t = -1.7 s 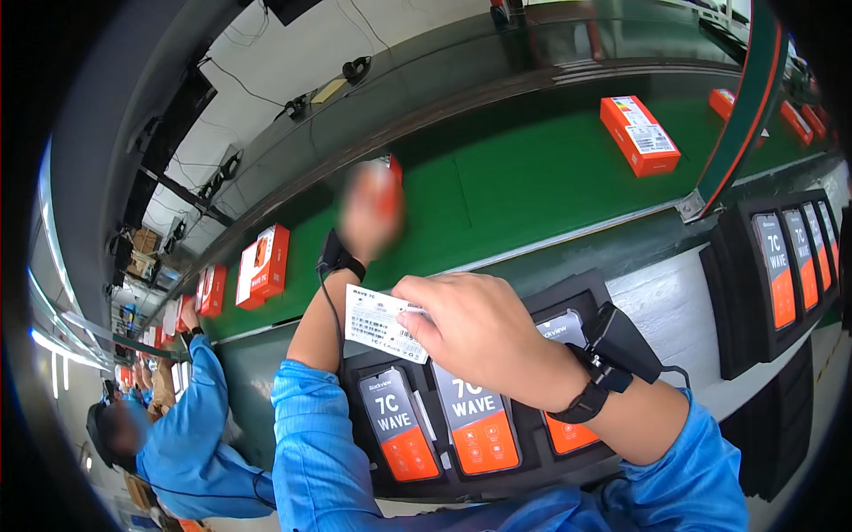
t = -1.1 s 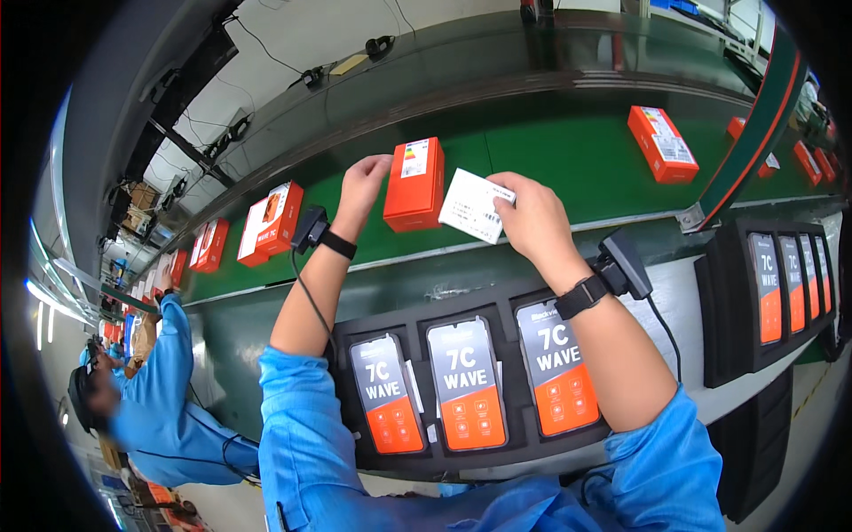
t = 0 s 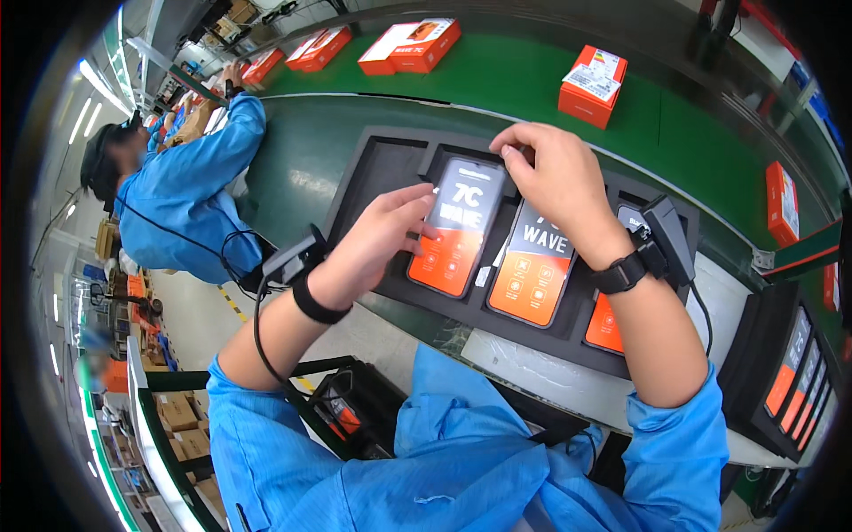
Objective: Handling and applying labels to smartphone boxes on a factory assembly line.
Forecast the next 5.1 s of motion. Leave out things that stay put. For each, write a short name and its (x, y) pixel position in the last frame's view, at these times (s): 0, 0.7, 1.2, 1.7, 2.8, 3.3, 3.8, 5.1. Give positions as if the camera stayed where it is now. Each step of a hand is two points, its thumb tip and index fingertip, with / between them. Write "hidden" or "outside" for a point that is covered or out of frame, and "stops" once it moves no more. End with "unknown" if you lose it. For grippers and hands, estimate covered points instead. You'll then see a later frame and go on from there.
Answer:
7C Wave smartphone: (455, 226) (448, 209) (404, 60) (413, 43) hidden hidden hidden hidden
orange Wave 7C box lid: (426, 45) (426, 45) (426, 45) (426, 45) outside (459, 48) (475, 40) (519, 50)
white barcode label: hidden hidden (448, 243) (439, 254) (438, 253) (430, 254) (428, 254) (509, 49)
left hand: (430, 199)/(436, 196) (414, 198)/(426, 194) (380, 54)/(386, 54) (395, 33)/(394, 34) (477, 13)/outside (460, 48)/(450, 28) (449, 27)/(463, 34) (446, 147)/(453, 160)
right hand: (514, 151)/(507, 149) (529, 134)/(519, 132) (458, 252)/(474, 199) (463, 245)/(452, 216) (454, 255)/(454, 219) (449, 258)/(443, 218) (456, 244)/(447, 226) (560, 96)/(565, 77)

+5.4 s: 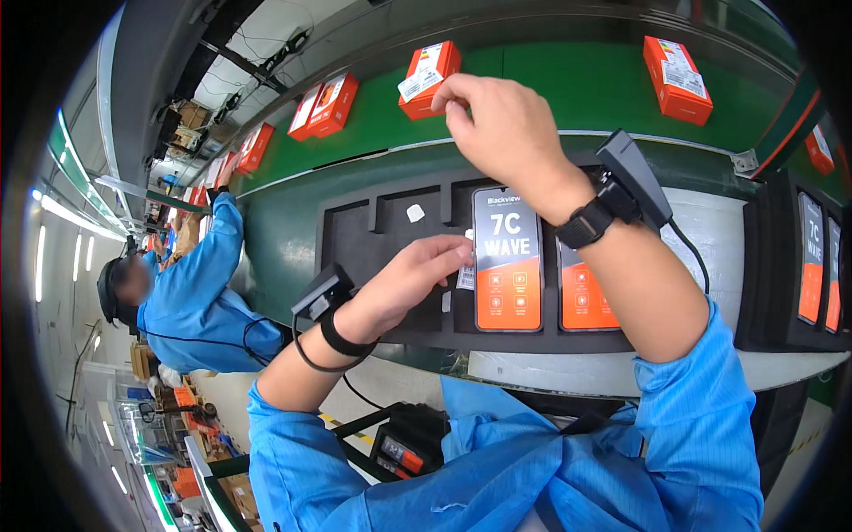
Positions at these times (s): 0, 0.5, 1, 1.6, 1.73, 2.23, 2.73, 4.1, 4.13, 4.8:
7C Wave smartphone: (507, 259) (424, 212) (278, 107) (305, 98) (307, 104) (314, 89) (314, 89) hidden hidden hidden
orange Wave 7C box lid: (333, 105) (333, 105) (333, 105) (333, 105) (333, 105) (339, 96) (352, 86) (325, 92) (327, 89) (342, 104)
white barcode label: hidden (500, 260) (460, 281) hidden hidden hidden hidden hidden hidden hidden
left hand: (464, 248)/(475, 252) (381, 204)/(406, 203) (259, 103)/(268, 101) (293, 95)/(296, 98) (299, 97)/(301, 111) (344, 90)/(320, 103) (386, 90)/(369, 70) (331, 83)/(338, 78) (326, 82)/(336, 78) (359, 98)/(360, 73)
right hand: (457, 104)/(449, 108) (480, 119)/(484, 119) (484, 270)/(481, 249) (420, 271)/(418, 259) (414, 272)/(413, 260) (395, 270)/(394, 259) (376, 266)/(374, 257) (332, 277)/(336, 261) (332, 277)/(336, 261) (318, 269)/(321, 257)

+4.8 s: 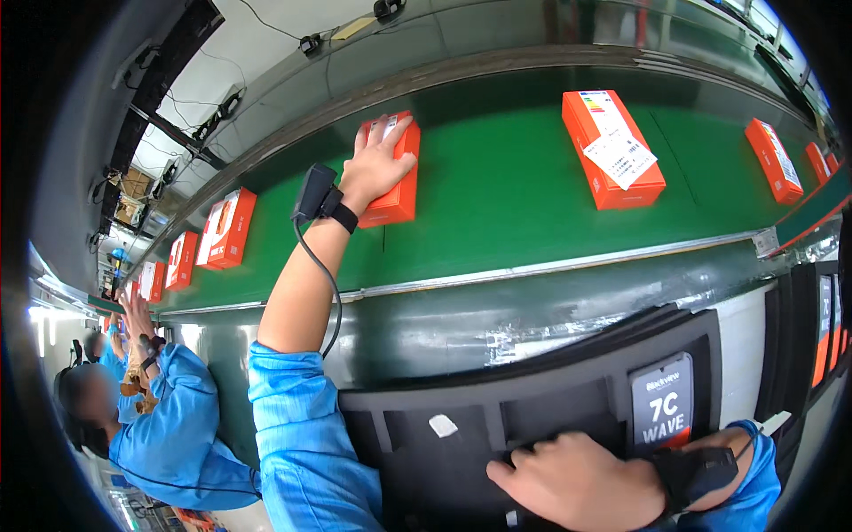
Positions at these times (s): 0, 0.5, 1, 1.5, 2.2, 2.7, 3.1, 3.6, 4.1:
7C Wave smartphone: (662, 410) (662, 410) (662, 410) (662, 410) (624, 445) (296, 347) (195, 253) (215, 228) (228, 223)
orange Wave 7C box lid: (390, 170) (441, 169) stops
white barcode label: hidden (504, 298) (433, 183) stops
white barcode label: hidden hidden hidden hidden (582, 435) (603, 443) (561, 483) hidden hidden
left hand: (410, 160)/(405, 119) (488, 307)/(485, 304) (325, 193)/(324, 191) unknown
right hand: (534, 493)/(522, 473) (499, 278)/(503, 245) (496, 243)/(507, 200) (521, 245)/(509, 211) (673, 358)/(668, 343) (618, 439)/(621, 409) (560, 480)/(543, 457) (540, 477)/(533, 467) (503, 480)/(500, 473)

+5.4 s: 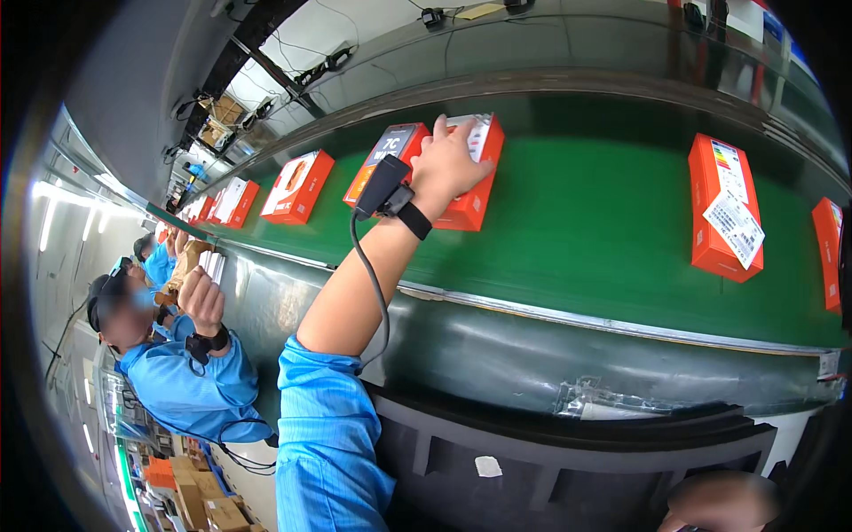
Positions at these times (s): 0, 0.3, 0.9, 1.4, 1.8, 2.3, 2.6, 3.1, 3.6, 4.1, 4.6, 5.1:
orange Wave 7C box lid: (466, 170) (392, 138) (386, 160) (396, 171) (440, 156) stops
white barcode label: hidden hidden hidden hidden hidden (588, 515) (600, 470) (568, 440) (519, 400) (648, 234) (504, 147) hidden
black foam tray: (546, 492) (546, 492) (546, 492) (546, 492) (546, 492) (546, 492) (546, 492) (546, 492) (449, 494) (236, 390) (70, 401) (309, 369)
left hand: (484, 166)/(470, 122) (402, 129)/(396, 99) (391, 151)/(392, 118) (408, 167)/(407, 128) (368, 131)/(377, 128) (404, 189)/(402, 175) (313, 258)/(306, 262) (209, 410)/(201, 425) (278, 384)/(266, 362) (209, 369)/(210, 354) (218, 446)/(220, 438) (223, 412)/(221, 388)
right hand: outside outside outside outside outside/(571, 528) (585, 524)/(580, 513) (579, 492)/(581, 473) (540, 478)/(536, 458) (539, 469)/(541, 432) (723, 266)/(721, 257) (510, 138)/(520, 137) (806, 366)/(602, 313)

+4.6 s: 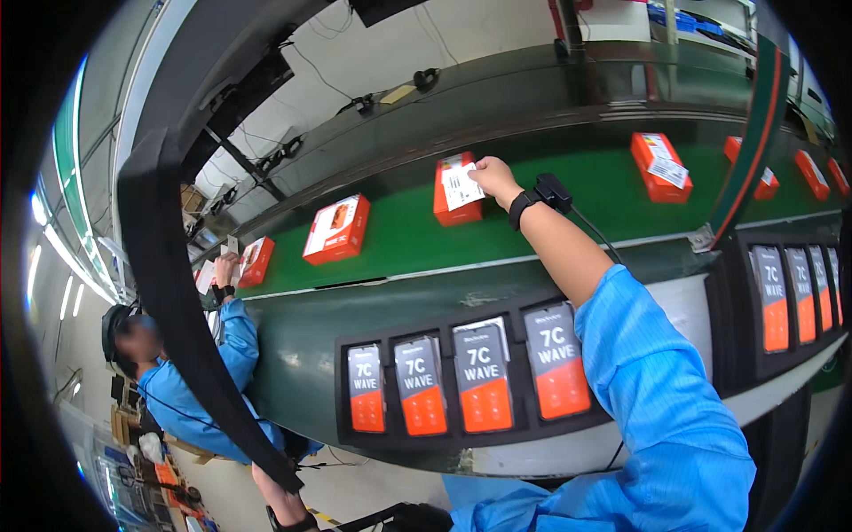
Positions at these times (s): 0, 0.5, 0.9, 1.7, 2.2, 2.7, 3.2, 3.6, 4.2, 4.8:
white barcode label: (462, 185) hidden hidden (513, 188) stops
black foam tray: (180, 306) (406, 250) (668, 334) hidden hidden hidden hidden hidden hidden hidden
7C Wave smartphone: (366, 388) (366, 388) (363, 392) (357, 399) (312, 393) (329, 225) (365, 206) (365, 206) hidden hidden
orange Wave 7C box lid: (345, 227) (345, 227) (345, 227) (345, 227) (345, 227) (345, 227) (405, 213) (452, 205) (391, 207) (402, 210)
left hand: (262, 454)/(264, 447) (280, 396)/(276, 378) (440, 336)/(441, 291) (370, 399)/(346, 379) (322, 375)/(335, 369) (329, 220)/(329, 215) (385, 203)/(373, 198) (468, 221)/(441, 190) (380, 210)/(373, 192) (408, 227)/(392, 201)
right hand: (466, 175)/(472, 174) (564, 160)/(503, 176) (779, 454)/(789, 414) unknown

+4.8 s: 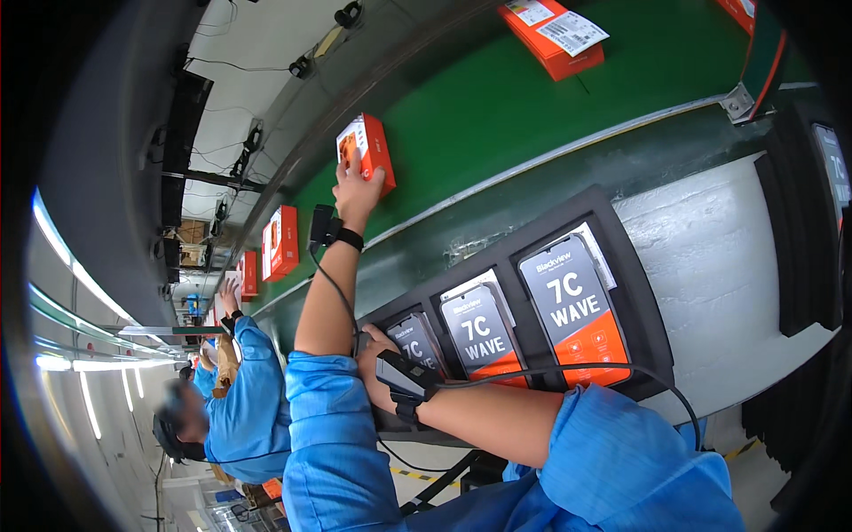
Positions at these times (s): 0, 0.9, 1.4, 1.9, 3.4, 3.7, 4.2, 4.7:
7C Wave smartphone: (415, 346) (415, 346) (415, 346) (415, 346) (270, 249) (289, 221) (301, 214) hidden
orange Wave 7C box lid: (365, 156) (330, 201) (409, 129) stops
white barcode label: hidden (389, 160) (394, 142) (413, 120) stops
orange Wave 7C box lid: (282, 242) (282, 242) (282, 242) (282, 242) (282, 242) (282, 242) (331, 196) (282, 226)
white barcode label: hidden hidden hidden hidden (400, 361) (388, 364) (384, 358) (379, 366)
left hand: (381, 170)/(354, 149) (371, 184)/(360, 170) (370, 182)/(355, 170) (386, 362)/(377, 336) (254, 261)/(257, 253) (268, 228)/(276, 231) (333, 207)/(308, 202) (286, 238)/(270, 232)
right hand: (358, 368)/(363, 373) (415, 135)/(427, 138) (405, 122)/(423, 120) (383, 260)/(392, 255) (433, 359)/(418, 341) (416, 357)/(412, 347) (407, 352)/(404, 345) (405, 356)/(398, 348)

